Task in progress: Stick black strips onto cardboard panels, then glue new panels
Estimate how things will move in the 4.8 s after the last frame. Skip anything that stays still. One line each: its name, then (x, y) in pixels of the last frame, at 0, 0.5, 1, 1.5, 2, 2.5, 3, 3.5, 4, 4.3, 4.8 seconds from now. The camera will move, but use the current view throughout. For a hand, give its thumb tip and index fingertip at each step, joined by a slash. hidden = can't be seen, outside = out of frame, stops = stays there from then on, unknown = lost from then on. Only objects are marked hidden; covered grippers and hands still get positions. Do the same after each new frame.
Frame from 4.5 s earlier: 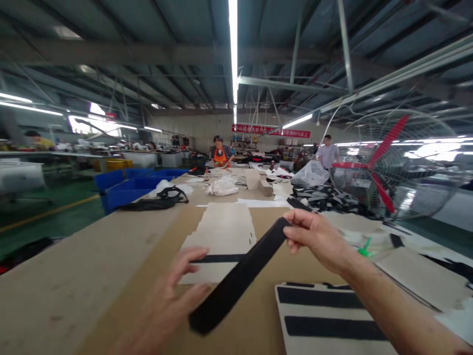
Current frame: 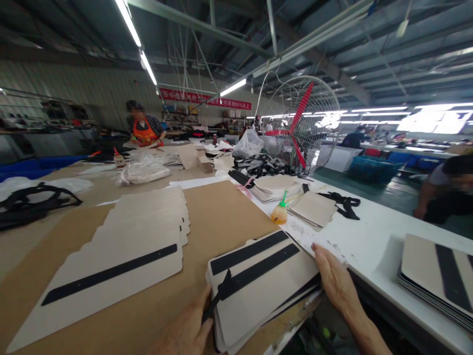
bundle of black strips: (215, 301) (134, 309) (37, 319) outside outside hidden hidden hidden hidden hidden hidden
stack of two-stripe panels: (262, 288) (246, 280) (226, 271) stops
beige cardboard panel with black back: (107, 285) (107, 285) (110, 287) (110, 313) outside outside stops

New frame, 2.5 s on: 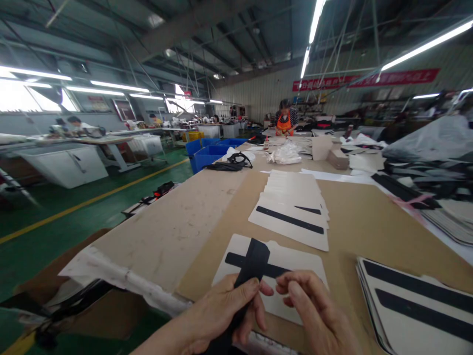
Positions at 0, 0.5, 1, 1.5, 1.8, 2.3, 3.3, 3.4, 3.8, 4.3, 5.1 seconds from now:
bundle of black strips: (240, 296) (254, 294) (233, 288) (202, 263) (199, 263) (199, 263) (199, 263) (201, 262) (199, 261) (199, 259) (205, 254)
black strip: hidden (275, 274) (303, 278) (298, 262) (283, 265) (273, 259) (274, 257) (275, 248) (273, 249) stops
left hand: (260, 277)/(270, 306) (274, 278)/(275, 321) (251, 300)/(242, 325) (229, 261)/(238, 259) (229, 268)/(238, 258) (229, 267)/(238, 258) (227, 266)/(235, 258) (226, 266)/(236, 257) (224, 264)/(237, 256) (224, 262)/(236, 254) (232, 255)/(249, 242)
right hand: (288, 283)/(277, 271) (286, 286)/(284, 277) (358, 241)/(356, 246) (263, 235)/(267, 236) (245, 240)/(246, 240) (242, 242)/(243, 241) (246, 243)/(245, 239) (259, 247)/(255, 239) (309, 254)/(312, 255) (311, 257)/(314, 257) (304, 264)/(274, 246)

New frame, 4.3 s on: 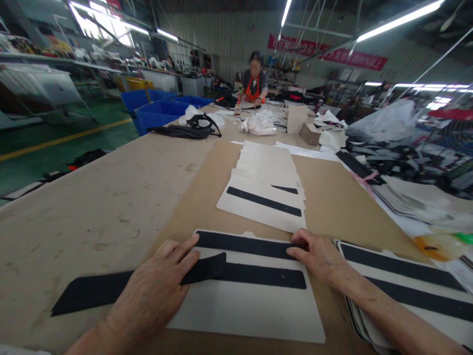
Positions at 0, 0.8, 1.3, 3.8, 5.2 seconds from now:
bundle of black strips: (133, 283) (143, 275) (141, 275) (185, 219) (215, 310)
beige cardboard panel with black back: (262, 207) (262, 207) (262, 207) (265, 210) (246, 290)
left hand: (179, 275)/(199, 257) (191, 266)/(217, 241) (188, 266)/(211, 242) (231, 206)/(225, 203) (252, 305)/(249, 353)
right hand: (291, 248)/(294, 248) (285, 261)/(249, 241) (303, 260)/(276, 243) (307, 234)/(301, 223) (244, 318)/(251, 253)

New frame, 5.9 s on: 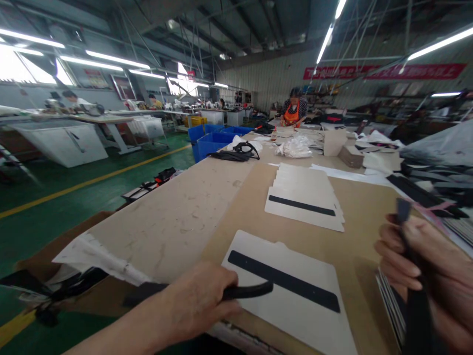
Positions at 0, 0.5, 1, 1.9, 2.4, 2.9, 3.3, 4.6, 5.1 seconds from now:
bundle of black strips: (203, 293) (202, 258) (202, 258) (201, 254) (201, 254) (201, 253) (200, 253) (201, 255) (218, 233)
beige cardboard panel with black back: (282, 290) (282, 290) (282, 290) (282, 290) (282, 290) (282, 290) (282, 290) (281, 286) (358, 290)
black strip: (416, 301) (294, 268) (283, 264) (282, 252) (282, 251) (282, 251) (282, 251) (284, 253) (357, 244)
left hand: (236, 306)/(232, 301) (233, 262)/(241, 253) (233, 262)/(239, 255) (227, 260)/(240, 253) (226, 259)/(240, 250) (225, 259)/(240, 250) (226, 259)/(239, 250) (228, 259)/(244, 244) unknown
right hand: (373, 222)/(366, 233) (252, 237)/(251, 238) (247, 241)/(246, 240) (319, 266)/(308, 256) (329, 269)/(328, 264) (327, 267)/(327, 264) (327, 266)/(328, 264) (337, 280)/(326, 261) (426, 279)/(419, 252)

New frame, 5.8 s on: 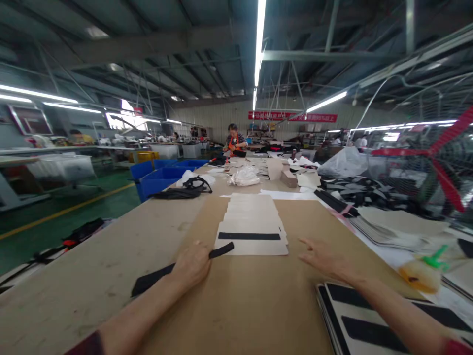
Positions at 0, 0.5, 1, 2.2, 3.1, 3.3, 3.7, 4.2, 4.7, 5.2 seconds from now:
bundle of black strips: (174, 269) (152, 317) outside outside outside outside outside outside outside (118, 339)
beige cardboard panel with black back: (250, 241) (245, 274) (229, 344) stops
black strip: hidden hidden hidden (270, 278) (233, 309) (231, 309) (230, 293) (230, 298) (230, 295) (227, 296)
left hand: (205, 260)/(213, 256) (193, 305)/(207, 287) outside outside (170, 342)/(180, 324) (167, 340)/(179, 324) (162, 342)/(179, 325) (159, 341)/(181, 319) (158, 342)/(182, 317) (169, 321)/(194, 292)
right hand: (304, 254)/(301, 240) (279, 310)/(280, 292) outside (248, 258)/(254, 259) (191, 296)/(190, 299) (191, 297)/(189, 299) (249, 298)/(242, 290) (274, 297)/(274, 294) (274, 294)/(274, 290) (272, 300)/(252, 290)

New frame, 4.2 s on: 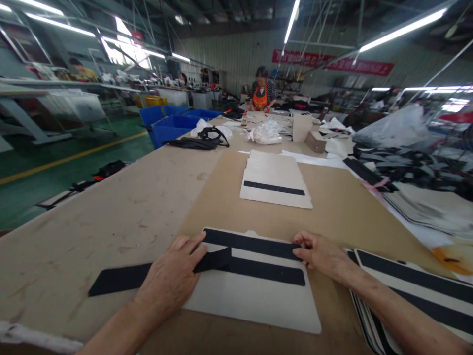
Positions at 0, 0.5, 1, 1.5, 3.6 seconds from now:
bundle of black strips: (150, 274) (150, 273) (153, 262) (155, 263) hidden
beige cardboard panel with black back: (253, 279) (253, 279) (253, 279) (253, 279) (419, 307)
left hand: (189, 268)/(206, 254) (188, 268)/(207, 252) (196, 255)/(217, 235) (193, 254)/(216, 238) unknown
right hand: (295, 251)/(295, 248) (295, 248)/(295, 245) (295, 253)/(273, 241) (300, 259)/(271, 243) outside/(460, 326)

